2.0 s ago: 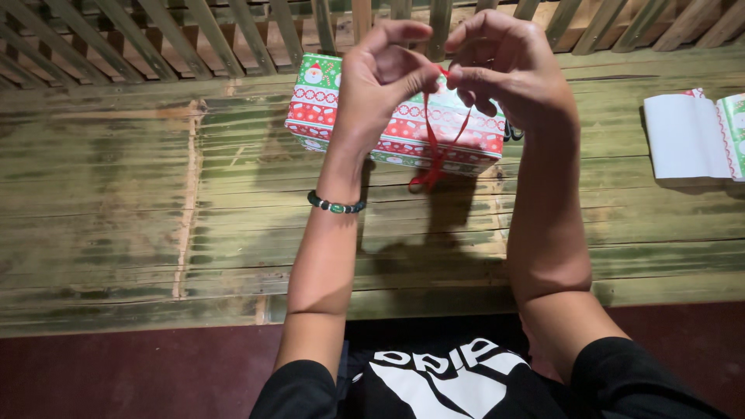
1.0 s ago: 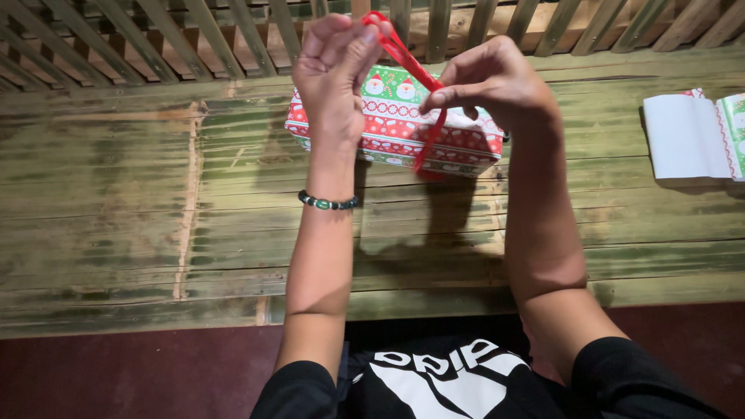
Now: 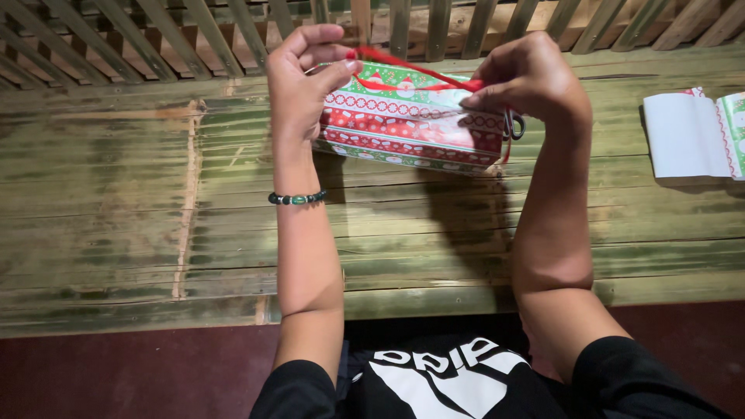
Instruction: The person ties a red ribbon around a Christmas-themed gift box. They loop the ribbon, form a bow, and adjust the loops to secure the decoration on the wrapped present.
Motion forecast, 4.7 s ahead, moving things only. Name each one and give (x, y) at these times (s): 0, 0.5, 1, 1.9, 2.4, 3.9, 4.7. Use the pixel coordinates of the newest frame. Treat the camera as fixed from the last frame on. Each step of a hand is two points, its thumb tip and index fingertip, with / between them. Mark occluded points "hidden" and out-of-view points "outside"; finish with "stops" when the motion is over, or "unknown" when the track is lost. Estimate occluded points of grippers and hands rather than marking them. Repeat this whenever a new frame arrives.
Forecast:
red ribbon: (428, 72) (429, 104) (429, 103) (406, 115) (401, 121) (453, 98) (464, 76)
left hand: (357, 67)/(339, 32) (417, 72)/(407, 30) (416, 63)/(412, 25) (407, 40)/(434, 29) (422, 58)/(416, 24) (448, 78)/(461, 61) (452, 89)/(463, 67)
right hand: (474, 104)/(481, 85) (429, 53)/(416, 62) (444, 62)/(444, 83) (462, 31)/(451, 39) (453, 48)/(451, 64) (493, 8)/(479, 10) outside

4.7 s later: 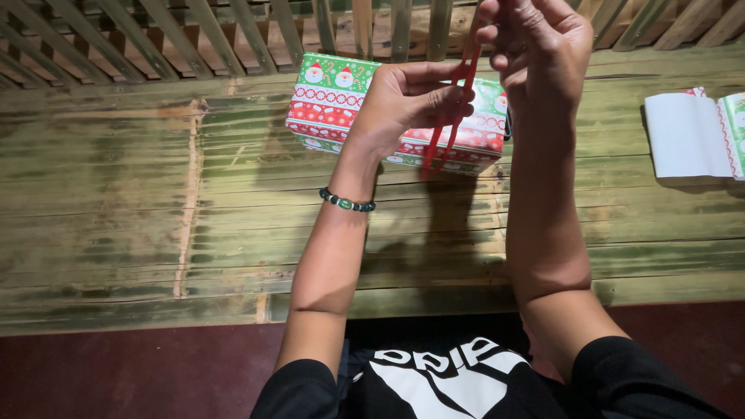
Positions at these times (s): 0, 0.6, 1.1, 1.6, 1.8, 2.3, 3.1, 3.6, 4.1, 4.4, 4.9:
red ribbon: (466, 76) (465, 73) (459, 75) (461, 77) (466, 88) (450, 73) (426, 90) (417, 93) (398, 63) (424, 91) (410, 58)
left hand: (454, 89)/(465, 67) (459, 85)/(476, 76) (454, 89)/(456, 70) (456, 88)/(458, 75) (455, 98)/(446, 77) (440, 97)/(444, 86) (415, 109)/(415, 75) (401, 110)/(396, 100) (392, 77)/(391, 75) (413, 104)/(414, 100) (407, 47)/(410, 33)
right hand: outside outside outside outside outside outside (483, 18)/(487, 28) (475, 24)/(475, 20) (475, 33)/(477, 21) (469, 38)/(469, 26) (445, 78)/(435, 68)

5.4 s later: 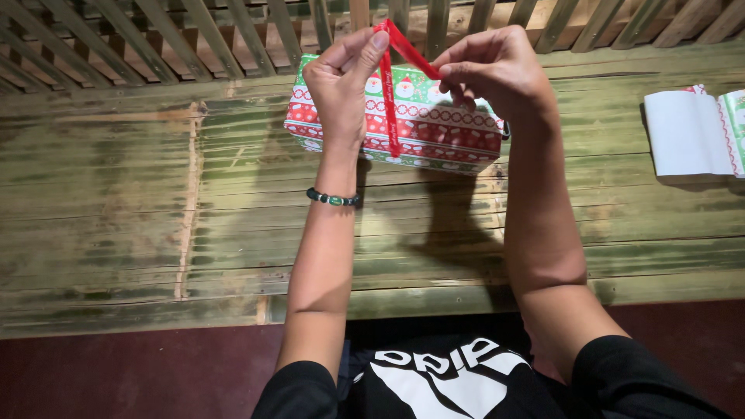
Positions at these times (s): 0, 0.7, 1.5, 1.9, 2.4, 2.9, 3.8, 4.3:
red ribbon: (388, 47) (411, 76) (415, 78) (407, 71) (405, 66) (393, 46) (378, 51) (411, 90)
left hand: (380, 38)/(377, 25) (406, 60)/(411, 55) (409, 74)/(413, 74) (403, 72)/(400, 69) (399, 66)/(403, 61) (381, 58)/(377, 47) (363, 55)/(363, 47) (397, 108)/(393, 100)
right hand: (443, 72)/(437, 67) (441, 52)/(415, 58) (440, 54)/(428, 93) (438, 69)/(428, 95) (429, 72)/(409, 81) (434, 69)/(418, 56) (473, 28)/(470, 16) (489, 16)/(491, 7)

